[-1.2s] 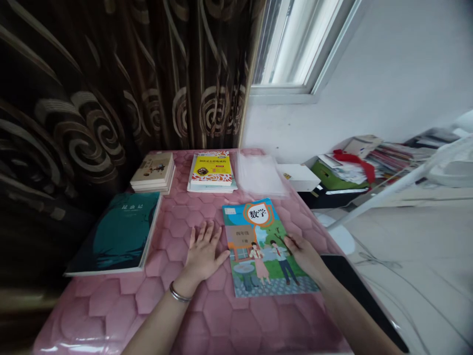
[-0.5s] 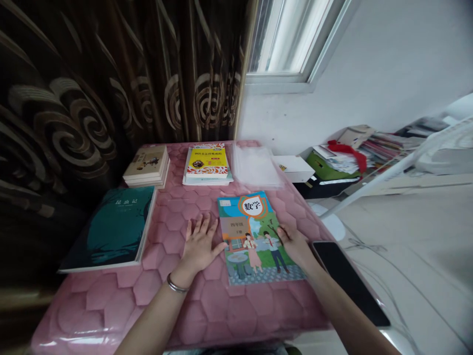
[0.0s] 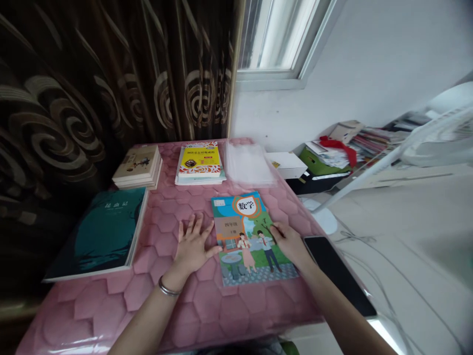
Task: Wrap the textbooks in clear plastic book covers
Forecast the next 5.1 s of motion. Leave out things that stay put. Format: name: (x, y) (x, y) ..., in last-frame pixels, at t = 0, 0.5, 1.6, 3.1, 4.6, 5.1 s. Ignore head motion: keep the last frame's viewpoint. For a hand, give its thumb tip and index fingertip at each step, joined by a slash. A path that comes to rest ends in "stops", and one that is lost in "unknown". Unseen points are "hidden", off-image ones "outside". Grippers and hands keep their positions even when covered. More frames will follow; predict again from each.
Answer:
blue math textbook: (251, 238) (250, 238) (250, 239) (250, 238) (231, 278) (231, 275)
left hand: (220, 247)/(213, 223) (220, 248)/(212, 223) (220, 247)/(213, 223) (227, 253)/(225, 229) (170, 275)/(168, 266) (175, 279)/(171, 278)
right hand: (271, 227)/(269, 230) (270, 225)/(270, 233) (269, 227)/(267, 228) (267, 221)/(274, 232) (258, 244)/(259, 248) unknown

